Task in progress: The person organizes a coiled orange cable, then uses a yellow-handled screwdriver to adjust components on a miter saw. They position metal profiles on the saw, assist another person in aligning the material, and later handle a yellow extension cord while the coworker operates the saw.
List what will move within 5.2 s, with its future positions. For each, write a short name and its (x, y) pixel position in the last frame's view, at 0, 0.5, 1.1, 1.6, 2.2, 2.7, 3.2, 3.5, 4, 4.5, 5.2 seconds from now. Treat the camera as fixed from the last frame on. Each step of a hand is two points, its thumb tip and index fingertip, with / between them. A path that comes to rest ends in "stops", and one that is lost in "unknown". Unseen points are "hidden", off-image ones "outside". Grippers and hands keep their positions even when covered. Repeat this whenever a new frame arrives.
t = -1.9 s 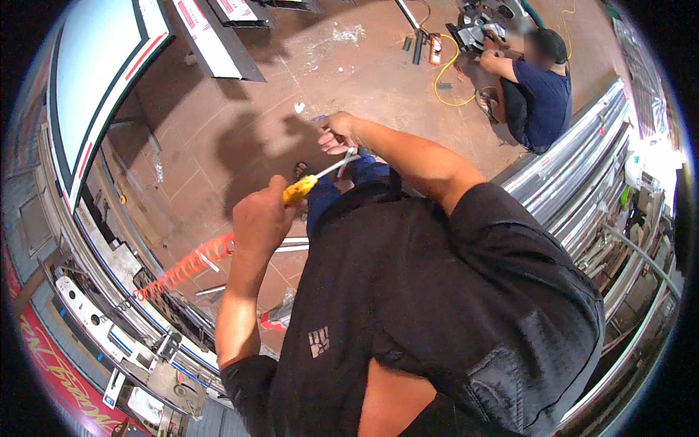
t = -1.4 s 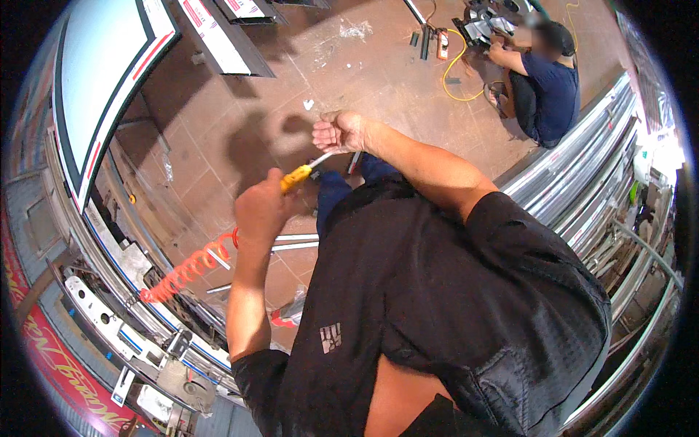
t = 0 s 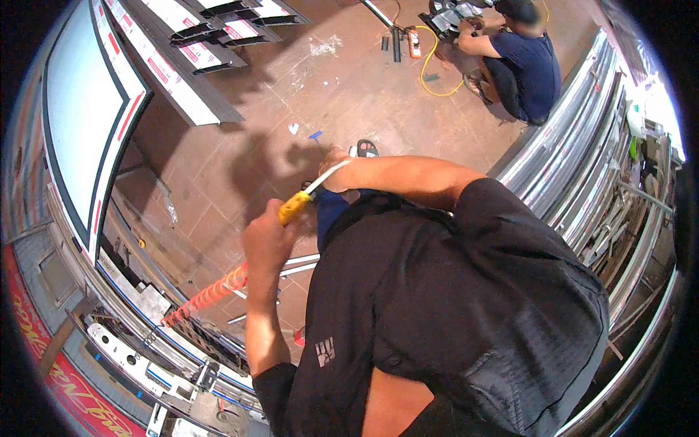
yellow air blow gun with coiled orange hose: (293, 205) (273, 218) (336, 260) (285, 212) (341, 243) (324, 248) (293, 226) (340, 252) (322, 221) (334, 254) (283, 229)
left hand: (306, 221)/(285, 214) (283, 229)/(264, 225) (343, 270)/(328, 248) (292, 230)/(274, 223) (334, 254)/(316, 235) (331, 258)/(309, 246) (301, 239)/(281, 231) (336, 266)/(316, 249) (327, 248)/(310, 233) (334, 255)/(320, 240) (287, 237)/(268, 232)
right hand: (332, 186)/(331, 175) (333, 188)/(320, 179) (333, 186)/(331, 175) (328, 187)/(324, 176) (313, 192)/(321, 187) (299, 173)/(317, 176) (306, 189)/(316, 197) (306, 188)/(316, 195) (305, 187)/(314, 197) (305, 188)/(315, 198) (308, 178)/(325, 190)

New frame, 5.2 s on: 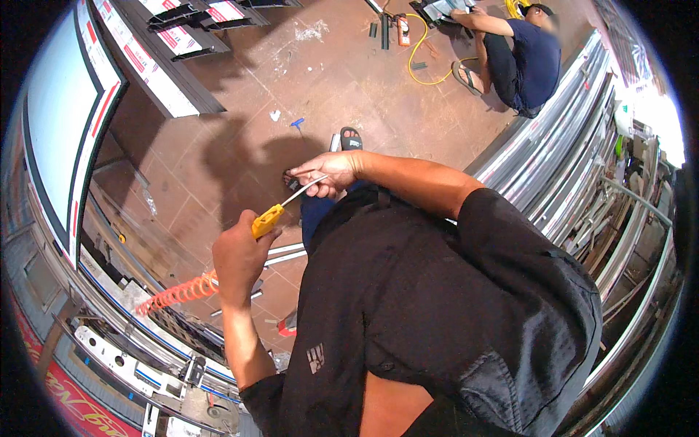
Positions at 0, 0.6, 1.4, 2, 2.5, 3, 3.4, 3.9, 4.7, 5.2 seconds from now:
yellow air blow gun with coiled orange hose: (266, 221) (323, 236) (278, 270) (214, 343) (236, 329) (223, 310) (280, 216) (245, 304) (286, 214) (258, 248)
left hand: (271, 228)/(251, 224) (330, 245)/(310, 229) (295, 290)/(284, 271) (246, 338)/(218, 327) (268, 331)/(240, 319) (251, 321)/(225, 313) (284, 230)/(268, 218) (252, 310)/(239, 301) (293, 227)/(279, 218) (265, 259)/(256, 250)
right hand: (291, 165)/(310, 178) (301, 184)/(321, 180) (321, 182)/(332, 193) (334, 161)/(337, 168) (342, 138)/(345, 145) (379, 125)/(379, 133) (376, 150)/(379, 155) (385, 183)/(386, 183) (361, 168)/(364, 174) (373, 161)/(379, 166)

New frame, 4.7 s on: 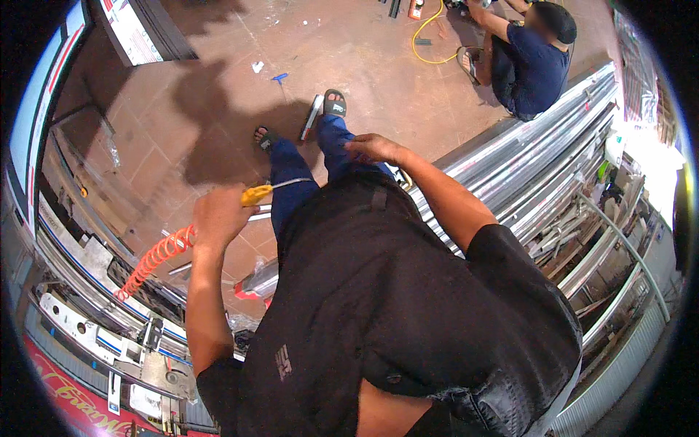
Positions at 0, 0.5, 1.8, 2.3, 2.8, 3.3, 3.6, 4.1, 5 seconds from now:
yellow air blow gun with coiled orange hose: (256, 194) (220, 227) (244, 206) (244, 215) (237, 213) (219, 221) (223, 223) (231, 217) (232, 222)
left hand: (262, 211)/(247, 197) (228, 241)/(218, 229) (252, 222)/(241, 209) (255, 232)/(243, 219) (245, 229)/(234, 220) (233, 238)/(222, 231) (233, 240)/(224, 233) (240, 228)/(229, 221) (243, 234)/(231, 226)
right hand: (346, 147)/(347, 152) (360, 140)/(364, 145) (357, 138)/(361, 140) (357, 136)/(361, 140) (351, 133)/(352, 133) (339, 149)/(343, 149) (341, 143)/(347, 145) (345, 141)/(352, 145) (349, 141)/(354, 143)

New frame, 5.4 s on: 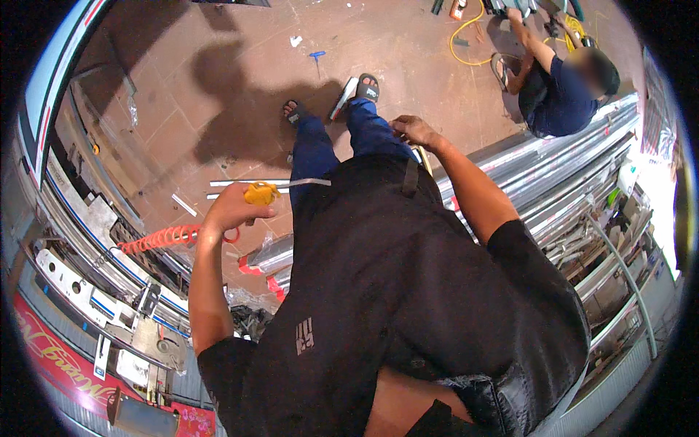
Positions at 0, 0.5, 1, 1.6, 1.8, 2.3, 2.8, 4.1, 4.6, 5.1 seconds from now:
yellow air blow gun with coiled orange hose: (260, 194) (237, 171) (193, 177) (182, 164) (165, 163) (173, 150) (173, 150) hidden hidden hidden
left hand: (267, 209)/(258, 199) (244, 183)/(236, 175) (197, 180)/(191, 174) (184, 169)/(182, 166) (193, 158)/(188, 155) (308, 105)/(302, 105) (450, 37)/(442, 38) (438, 8)/(433, 5) (457, 16)/(448, 15) (468, 3)/(466, 3)
right hand: (390, 123)/(391, 125) (381, 122)/(380, 123) (381, 114)/(382, 118) (392, 112)/(393, 115) (397, 104)/(397, 107) (414, 107)/(413, 103) (481, 88)/(476, 98) (480, 40)/(485, 46) (481, 41)/(483, 45) (480, 38)/(479, 42)

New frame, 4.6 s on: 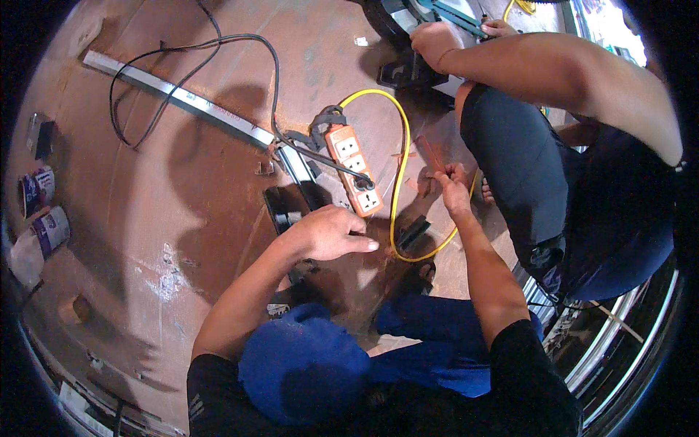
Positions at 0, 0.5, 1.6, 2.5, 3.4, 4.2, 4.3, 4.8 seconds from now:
left hand: (371, 243)/(352, 239) (366, 180)/(361, 173) (291, 90)/(282, 89) (297, 30)/(276, 18) (390, 37)/(355, 24) (373, 18)/(366, 6) (395, 9)/outside (403, 11)/(401, 9)
right hand: (436, 172)/(444, 173) (431, 165)/(433, 170) (425, 166)/(427, 171) (419, 108)/(449, 111) (398, 48)/(406, 42) (402, 51)/(406, 54) (419, 70)/(420, 70) (419, 100)/(424, 96)

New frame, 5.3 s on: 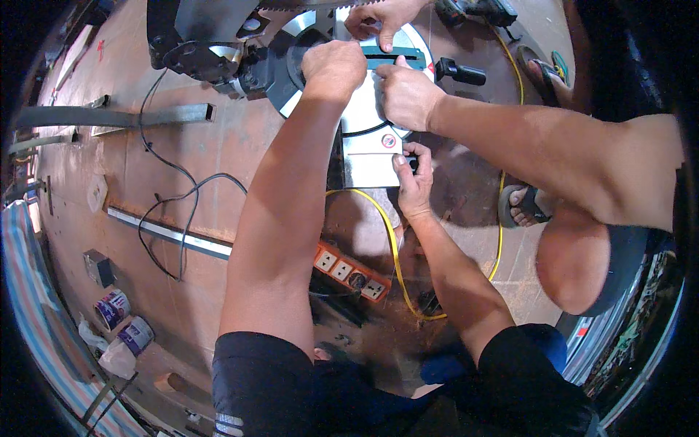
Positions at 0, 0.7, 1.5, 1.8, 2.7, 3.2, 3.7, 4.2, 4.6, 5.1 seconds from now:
left hand: (348, 59)/(353, 52) (372, 55)/(370, 50) (293, 106)/(283, 107) (307, 124)/(305, 136) (331, 142)/(319, 135) (333, 139)/(322, 134) (330, 138)/(322, 134) (327, 138)/(323, 136) (308, 140)/(318, 140) (304, 139)/(318, 142)
right hand: (397, 158)/(406, 147) (395, 159)/(402, 149) (393, 164)/(399, 155) (397, 163)/(404, 152) (405, 153)/(408, 148) (404, 141)/(413, 138) (406, 138)/(409, 138) (398, 140)/(405, 142) (390, 142)/(400, 145) (389, 142)/(400, 146)

